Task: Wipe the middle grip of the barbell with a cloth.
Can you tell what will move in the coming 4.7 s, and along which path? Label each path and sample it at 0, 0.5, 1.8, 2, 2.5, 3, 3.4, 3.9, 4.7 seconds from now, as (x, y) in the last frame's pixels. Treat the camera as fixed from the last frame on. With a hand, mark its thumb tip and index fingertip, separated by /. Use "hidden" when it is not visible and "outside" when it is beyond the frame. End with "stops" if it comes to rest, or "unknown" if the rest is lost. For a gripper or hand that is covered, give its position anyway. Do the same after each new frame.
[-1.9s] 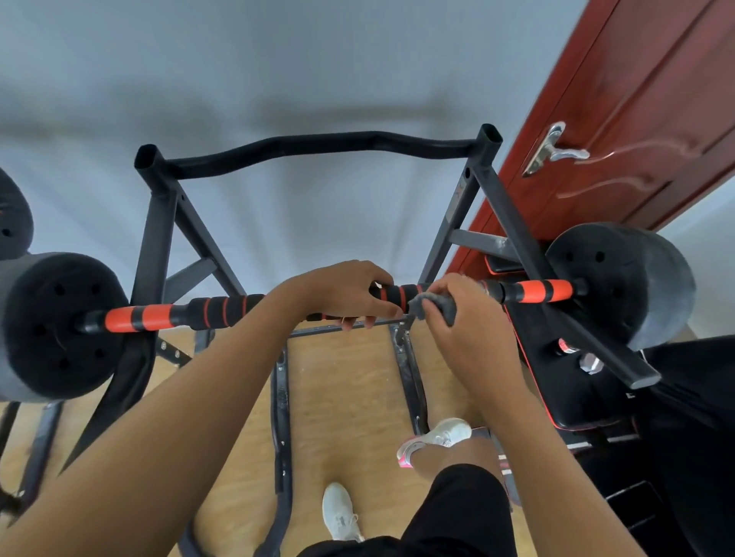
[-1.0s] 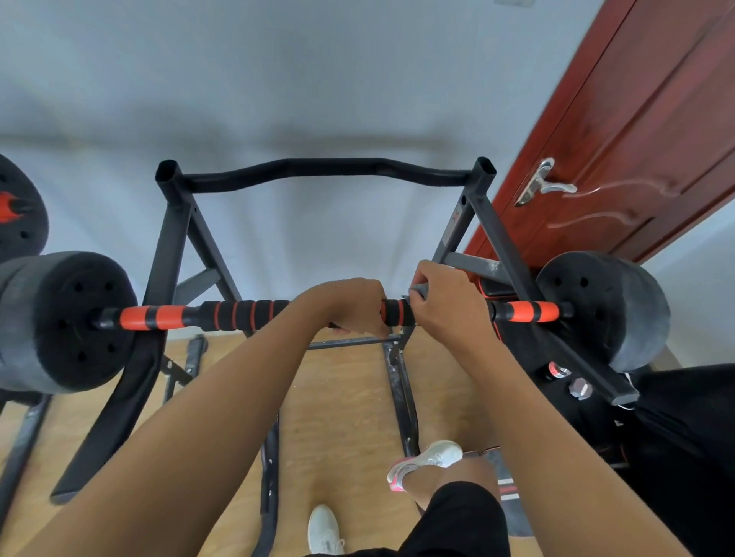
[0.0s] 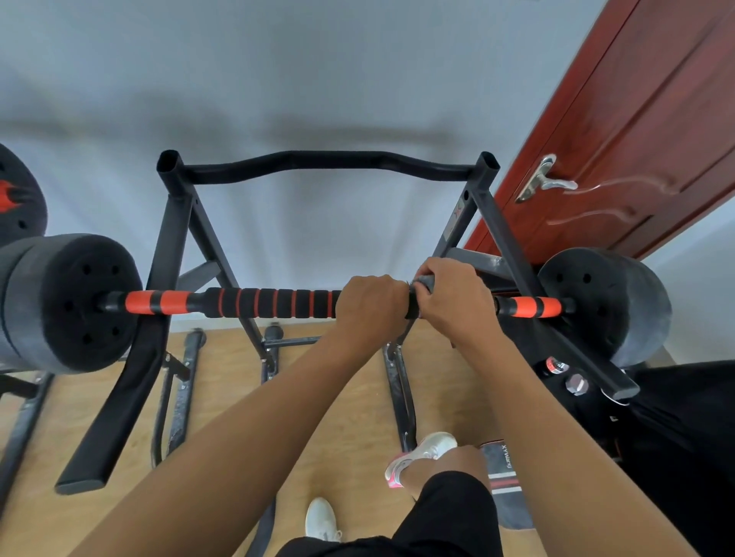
gray cloth: (425, 284) (425, 282) (431, 289) (429, 281) (431, 282) (433, 278) (433, 291) (430, 279) (443, 319)
black and orange barbell: (347, 304) (346, 302) (353, 293) (351, 291) (351, 289) (354, 284) (355, 280) stops
left hand: (394, 299)/(389, 303) (408, 300)/(386, 304) (395, 316)/(384, 308) (394, 297)/(383, 295) (396, 293)/(383, 290) (399, 297)/(385, 289) (413, 314)/(389, 298) (405, 312)/(388, 296) (406, 312)/(394, 305)
right hand: (414, 280)/(418, 278) (413, 280)/(417, 277) (421, 285)/(422, 283) (416, 278)/(418, 276) (417, 277)/(417, 274) (422, 273)/(421, 272) (425, 287)/(424, 284) (424, 274)/(423, 274) (429, 312)/(430, 312)

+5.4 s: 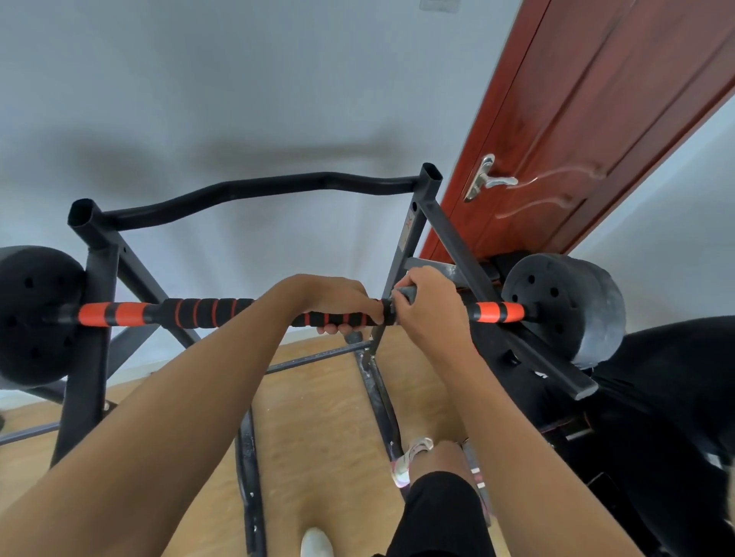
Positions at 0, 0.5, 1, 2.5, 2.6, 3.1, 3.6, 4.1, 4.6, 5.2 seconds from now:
gray cloth: (407, 295) (405, 299) (408, 309) (398, 312) (397, 314) (400, 312) (417, 337) (405, 323) (398, 319) (408, 314)
black and orange barbell: (312, 312) (313, 317) (313, 319) (315, 341) (315, 340) (316, 350) (317, 355) (322, 355) (322, 365) (324, 366)
left hand: (378, 318)/(359, 328) (380, 331)/(361, 320) (379, 336)/(362, 331) (372, 325)/(363, 330) (379, 337)/(367, 333) (378, 338)/(368, 340) (381, 333)/(374, 333) (392, 349)/(376, 338) (391, 344)/(384, 341) (385, 350)/(377, 338)
right hand: (395, 290)/(400, 294) (398, 298)/(406, 299) (401, 306)/(407, 306) (395, 308)/(398, 307) (397, 311)/(401, 309) (399, 313)/(401, 312) (412, 334)/(419, 339) (408, 322)/(410, 315) (405, 320)/(401, 313) (410, 319)/(406, 320)

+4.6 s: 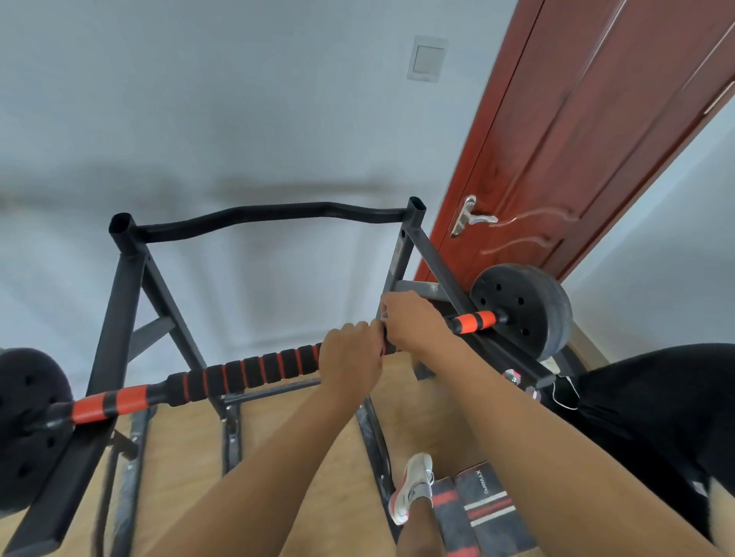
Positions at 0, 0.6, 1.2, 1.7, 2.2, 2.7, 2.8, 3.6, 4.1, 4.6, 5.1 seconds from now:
gray cloth: (385, 318) (393, 314) (405, 296) (392, 324) (389, 320) (389, 316) (387, 313) (384, 313) (379, 309) (385, 308) (402, 304)
black and orange barbell: (317, 358) (320, 359) (318, 364) (315, 365) (315, 361) (312, 352) (311, 350) (312, 336) (313, 331) (317, 330) (318, 328)
left hand: (378, 341)/(372, 338) (373, 346)/(366, 336) (379, 341)/(370, 328) (380, 351)/(369, 339) (375, 336)/(364, 335) (386, 336)/(372, 332) (384, 324)/(369, 330) (382, 337)/(368, 331) (373, 327)/(357, 322) (374, 336)/(361, 321) (379, 338)/(358, 336)
right hand: (391, 319)/(387, 313) (395, 319)/(391, 320) (407, 286)/(393, 283) (417, 330)/(395, 322) (402, 314)/(403, 325) (396, 317)/(392, 322) (394, 310)/(396, 324) (396, 319)/(390, 319) (388, 327)/(388, 319) (397, 317)/(386, 309) (416, 323)/(404, 303)

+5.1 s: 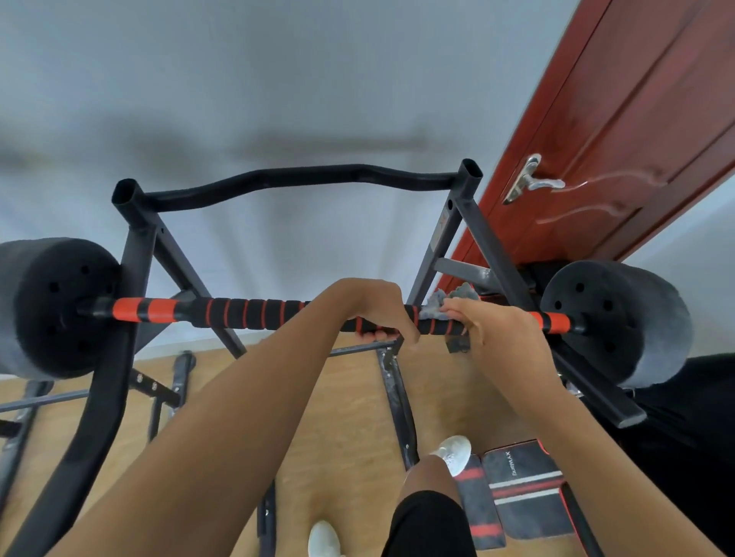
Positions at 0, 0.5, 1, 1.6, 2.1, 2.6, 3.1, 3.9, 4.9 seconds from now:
gray cloth: (446, 303) (471, 380) (417, 363) (425, 360) (453, 370) (418, 382) (426, 399) (478, 365) (488, 307)
left hand: (415, 342)/(391, 338) (424, 313)/(425, 309) (404, 361)/(410, 320) (393, 358)/(397, 370) (449, 439)/(415, 447) (411, 360)/(419, 323) (419, 380)/(423, 376) (454, 352)/(449, 356) (454, 325)/(448, 303)
right hand: (462, 327)/(449, 303) (504, 358)/(481, 355) (440, 351)/(446, 336) (454, 336)/(451, 309) (495, 334)/(497, 313) (453, 364)/(454, 328) (430, 407)/(446, 343) (473, 362)/(479, 344) (467, 308)/(466, 297)

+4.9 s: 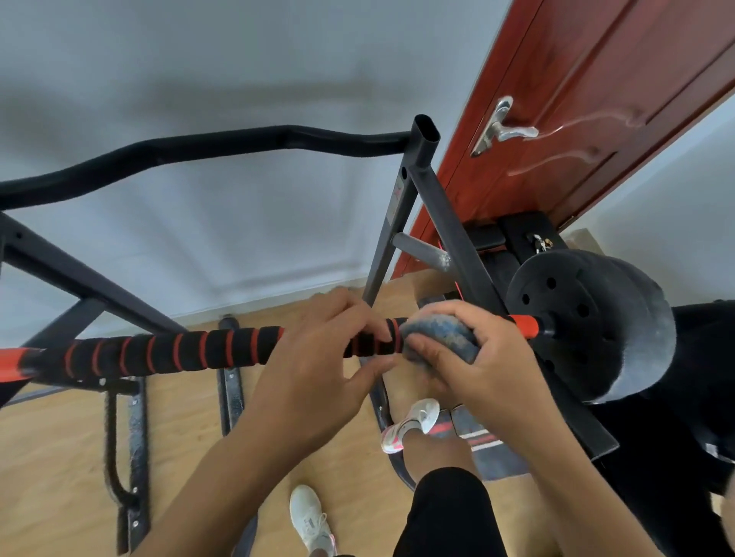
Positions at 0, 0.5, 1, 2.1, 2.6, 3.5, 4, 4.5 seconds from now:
gray cloth: (440, 338) (409, 335) (410, 322) (398, 305) (392, 327) (417, 290) (414, 295) (410, 299)
black and orange barbell: (264, 346) (258, 337) (257, 335) (270, 323) (270, 320) stops
left hand: (398, 361)/(389, 334) (376, 332)/(362, 324) (380, 361)/(357, 355) (374, 352)/(357, 339) (369, 356)/(352, 335) (384, 327)/(379, 308) (384, 330)/(373, 307) (382, 318)/(371, 308)
right hand: (414, 339)/(413, 324) (407, 329)/(397, 326) (402, 324)/(400, 320) (399, 314)/(390, 312) (402, 330)/(382, 330) (401, 297)/(409, 294) (406, 297)/(408, 291) (407, 303)/(413, 304)

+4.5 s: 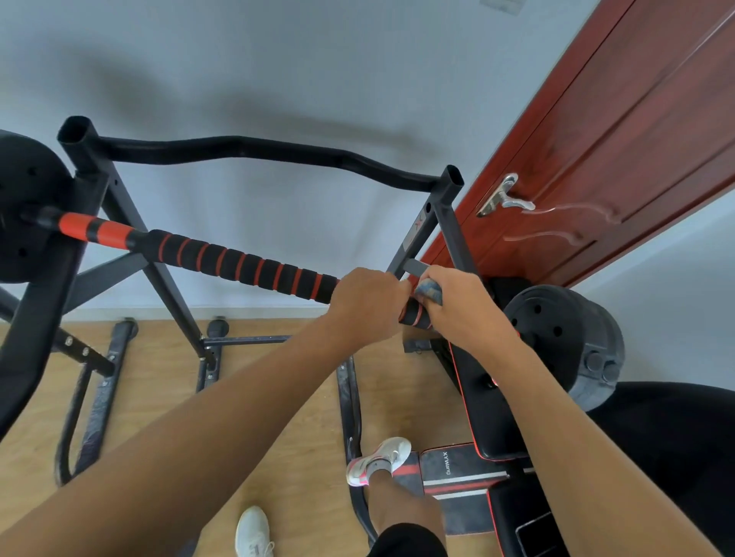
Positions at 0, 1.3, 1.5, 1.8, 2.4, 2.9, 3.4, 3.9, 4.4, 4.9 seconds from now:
gray cloth: (428, 291) (426, 287) (423, 290) (421, 284) (420, 288) (422, 282) (422, 297) (416, 310) (439, 316) (438, 304)
left hand: (400, 307)/(392, 297) (384, 306)/(384, 306) (393, 302)/(388, 299) (375, 304)/(376, 309) (393, 308)/(387, 299) (405, 317)/(391, 294) (411, 337)/(386, 318) (404, 318)/(385, 308) (404, 323)/(391, 301) (394, 315)/(387, 306)
right hand: (426, 294)/(430, 295) (428, 287)/(429, 293) (433, 297)/(431, 301) (425, 285)/(426, 294) (428, 291)/(428, 296) (427, 287)/(426, 290) (428, 304)/(425, 305) (427, 316)/(419, 309) (431, 315)/(438, 311) (439, 304)/(444, 302)

